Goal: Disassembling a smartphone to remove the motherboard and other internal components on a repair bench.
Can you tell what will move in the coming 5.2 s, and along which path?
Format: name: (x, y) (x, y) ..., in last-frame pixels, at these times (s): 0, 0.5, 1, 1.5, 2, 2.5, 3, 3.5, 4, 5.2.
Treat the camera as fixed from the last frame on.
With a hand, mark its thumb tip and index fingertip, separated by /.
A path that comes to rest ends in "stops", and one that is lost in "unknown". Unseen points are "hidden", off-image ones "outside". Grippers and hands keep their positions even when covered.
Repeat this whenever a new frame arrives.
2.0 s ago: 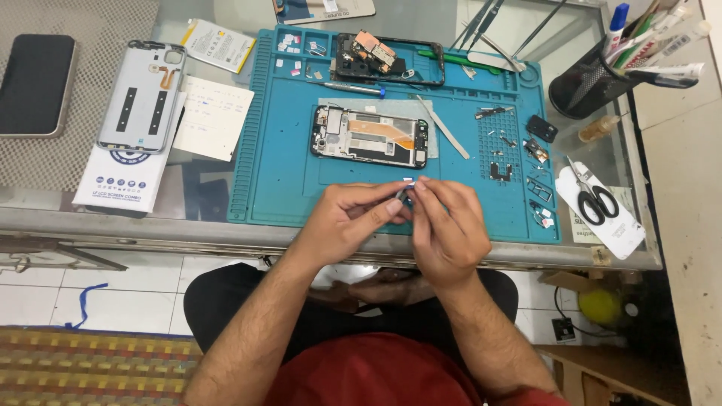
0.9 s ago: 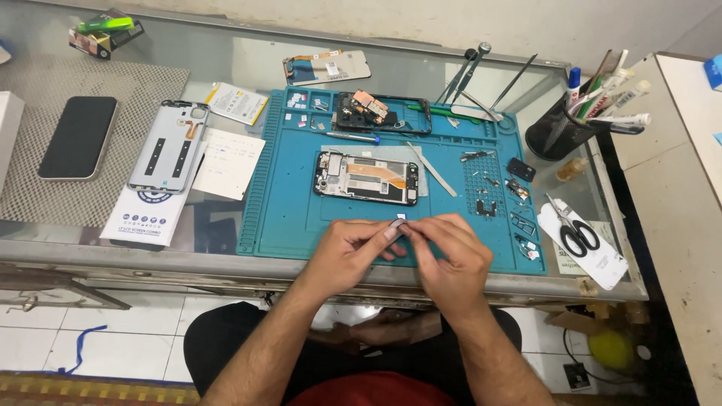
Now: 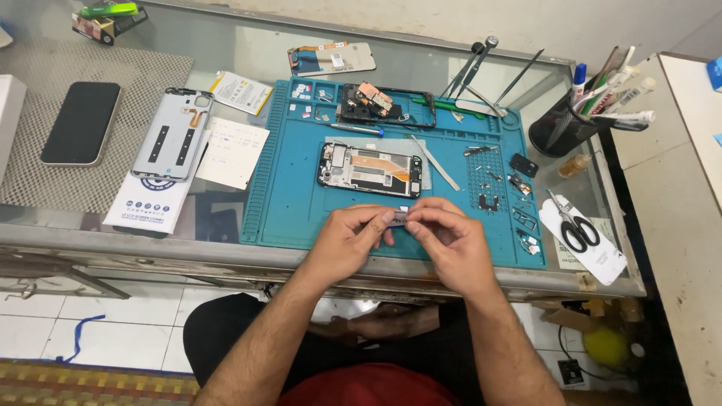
blue and white card: (398, 218) (397, 217) (392, 218) (388, 221) (373, 211) (373, 203) (370, 203) (373, 198) (373, 196) (350, 187)
left hand: (392, 213)/(407, 213) (386, 208)/(401, 206) (380, 202)/(393, 215) (381, 199)/(387, 217) (358, 188)/(387, 177) (355, 179)/(382, 170) (336, 162)/(377, 182) (342, 161)/(377, 179) (344, 160)/(374, 173) (323, 149)/(353, 165)
right hand: (406, 225)/(404, 219) (407, 227)/(405, 214) (397, 238)/(399, 214) (390, 250)/(391, 223) (369, 252)/(373, 218) (368, 246)/(374, 209) (376, 247)/(372, 212) (380, 245)/(371, 203) (380, 246)/(371, 197) (413, 211)/(409, 203)

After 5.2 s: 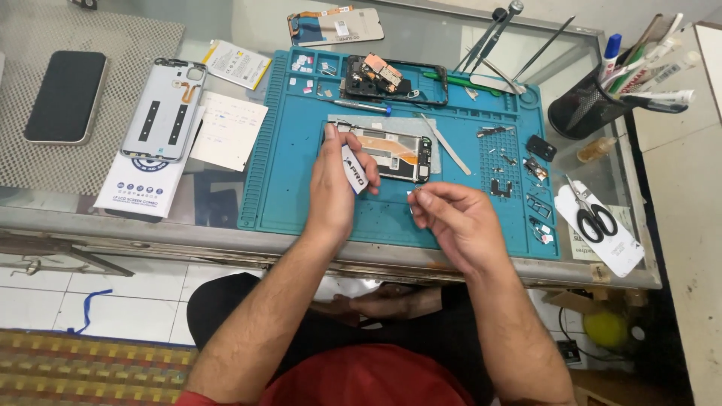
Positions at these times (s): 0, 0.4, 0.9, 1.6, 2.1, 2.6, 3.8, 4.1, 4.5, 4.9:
blue and white card: (354, 170) hidden hidden (271, 136) stops
flat metal pry tool: (446, 144) (446, 144) (446, 144) (446, 144) (446, 144) (446, 144) (444, 138) (462, 127) (445, 178) (425, 196)
small black flex cable: hidden hidden (388, 143) (357, 149) (354, 159) hidden hidden hidden hidden hidden
left hand: (325, 128)/(358, 146) (332, 107)/(330, 132) (314, 122)/(300, 112) (346, 142)/(348, 139) (331, 131)/(328, 134) (324, 122)/(320, 125) (336, 170)/(332, 113) (334, 172)/(334, 121) (339, 154)/(332, 108) (355, 126)/(352, 83)
right hand: (421, 196)/(418, 188) (430, 195)/(422, 187) (394, 149)/(390, 145) (370, 153)/(367, 142) (369, 160)/(360, 154) (392, 139)/(383, 129) (443, 139)/(443, 136) (457, 130)/(457, 129) (435, 174)/(431, 164) (416, 190)/(412, 177)

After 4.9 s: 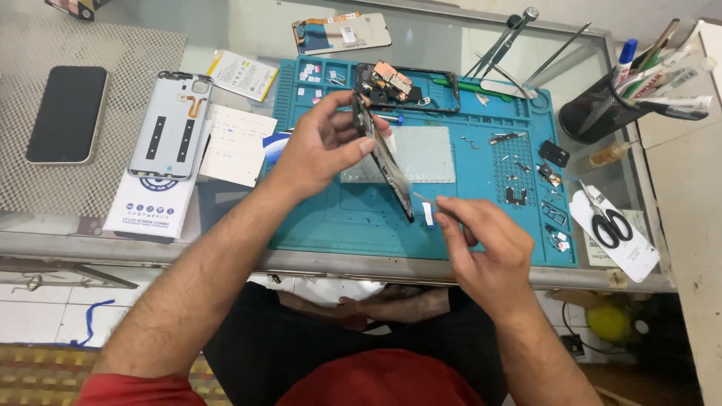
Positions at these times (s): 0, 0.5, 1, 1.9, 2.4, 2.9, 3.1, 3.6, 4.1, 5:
phone frame with orange ribbon cable: (384, 157) (409, 149) (409, 151) (406, 164) (408, 173) stops
flat metal pry tool: (442, 210) (501, 167) (499, 154) (486, 115) (487, 110) (477, 112) (474, 113) (470, 111) (462, 113) (455, 110)
left hand: (376, 146)/(370, 101) (425, 113)/(420, 83) (427, 122)/(426, 83) (408, 104)/(446, 142) (414, 109)/(453, 150) (416, 110)/(454, 154) (417, 111)/(455, 153) (418, 113)/(454, 156) (419, 114)/(451, 155) (415, 111)/(444, 154)
right hand: (440, 211)/(437, 199) (459, 192)/(456, 176) (449, 197)/(447, 178) (444, 142)/(440, 129) (450, 139)/(443, 131) (455, 142)/(441, 134) (458, 142)/(440, 135) (455, 140)/(439, 137) (452, 142)/(437, 140) (439, 141)/(430, 137)

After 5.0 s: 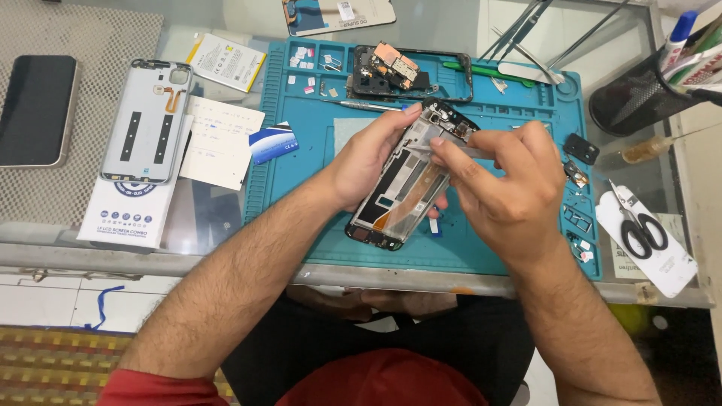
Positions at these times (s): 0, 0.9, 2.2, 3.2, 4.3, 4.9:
phone frame with orange ribbon cable: (411, 176) (395, 199) (392, 201) (392, 204) (395, 200) (413, 175)
flat metal pry tool: (457, 152) (449, 159) (442, 163) (444, 165) (444, 164) (458, 155)
left hand: (417, 108)/(452, 159) (433, 131)/(456, 184) (433, 133)/(446, 205) (434, 136)/(447, 205) (439, 130)/(459, 188) (435, 106)/(463, 134)
right hand: (445, 145)/(434, 141) (447, 154)/(431, 150) (435, 162)/(428, 160) (440, 161)/(429, 158) (432, 161)/(427, 160) (443, 150)/(438, 144)

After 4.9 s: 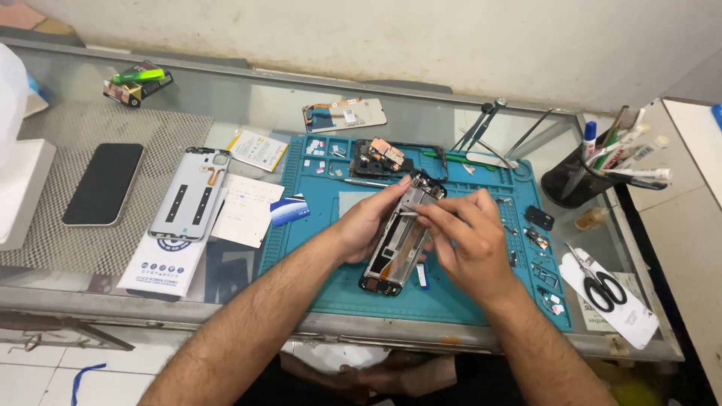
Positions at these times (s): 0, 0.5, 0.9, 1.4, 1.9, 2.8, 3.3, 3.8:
phone frame with orange ribbon cable: (400, 235) (401, 226) (402, 220) (398, 221) (395, 223) (379, 234) stops
flat metal pry tool: (432, 217) (439, 213) (437, 210) (439, 209) (438, 211) (442, 201) (440, 210) (439, 212)
left hand: (414, 183)/(438, 204) (419, 173)/(430, 193) (405, 177)/(410, 174) (404, 173)/(409, 174) (408, 176)/(409, 179) (420, 185)/(412, 208) (424, 196)/(408, 219) (425, 195)/(407, 220)
right hand: (421, 213)/(417, 209) (426, 213)/(420, 204) (428, 210)/(422, 203) (431, 207)/(425, 204) (431, 206)/(425, 206) (439, 203)/(420, 204) (434, 212)/(420, 210) (439, 212)/(419, 211)

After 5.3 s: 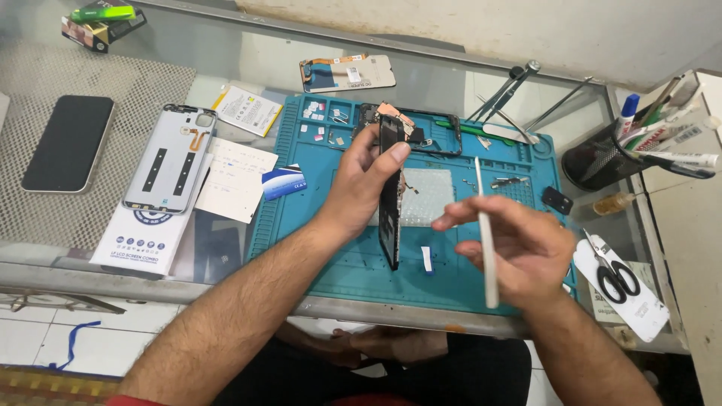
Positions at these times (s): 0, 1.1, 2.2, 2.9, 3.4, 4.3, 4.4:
phone frame with orange ribbon cable: (390, 192) (392, 189) (388, 189) (390, 196) (394, 221) stops
flat metal pry tool: (485, 233) (457, 257) (424, 268) (483, 240) (510, 203) (488, 205) (487, 207)
small black flex cable: (408, 187) (415, 189) (410, 196) (415, 209) (418, 217) stops
left hand: (403, 148)/(404, 142) (406, 150)/(400, 131) (402, 162)/(396, 135) (402, 151)/(409, 143) (434, 176)/(445, 178) (439, 173)/(434, 193) (440, 173)/(434, 192)
right hand: (463, 250)/(473, 200) (421, 229)/(414, 220) (409, 236)/(397, 228) (452, 223)/(454, 208) (469, 193)/(457, 197) (444, 198)/(437, 211) (442, 198)/(435, 211)

